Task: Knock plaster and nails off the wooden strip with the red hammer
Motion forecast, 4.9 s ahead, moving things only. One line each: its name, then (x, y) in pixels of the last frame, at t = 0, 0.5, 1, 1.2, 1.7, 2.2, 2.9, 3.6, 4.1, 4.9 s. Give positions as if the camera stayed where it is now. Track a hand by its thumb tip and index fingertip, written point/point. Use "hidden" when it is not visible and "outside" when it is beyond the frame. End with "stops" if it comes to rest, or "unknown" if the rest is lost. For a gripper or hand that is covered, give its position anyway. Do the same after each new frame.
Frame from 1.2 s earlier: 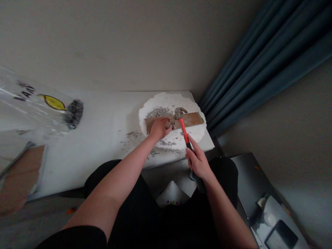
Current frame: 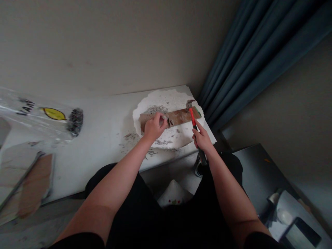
red and black claw hammer: (195, 127) (195, 128) (195, 127) (195, 128) (195, 128) (193, 128) (194, 129) (183, 142) (193, 121) (189, 122)
left hand: (165, 121)/(165, 118) (163, 118)/(162, 119) (170, 128)/(168, 125) (171, 133)/(173, 129) (169, 135)/(170, 133) (171, 124)/(176, 121) (162, 126)/(166, 125) (159, 126)/(163, 124) (150, 121)/(154, 114) (183, 184)/(181, 183)
right hand: (192, 129)/(195, 120) (192, 130)/(194, 120) (192, 130)/(194, 120) (192, 130)/(194, 120) (191, 130)/(194, 122) (190, 131)/(192, 122) (191, 132)/(192, 123) (181, 148)/(180, 136) (191, 127)/(192, 115) (184, 122)/(184, 118)

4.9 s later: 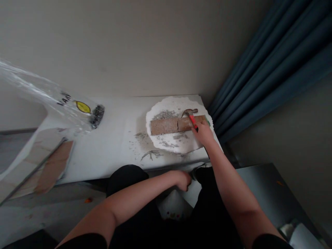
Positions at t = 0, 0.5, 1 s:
left hand: (183, 192)/(182, 191) (176, 187)/(178, 187) (178, 195)/(179, 194)
right hand: (192, 129)/(193, 125) (178, 130)/(177, 130) (179, 134)/(178, 134)

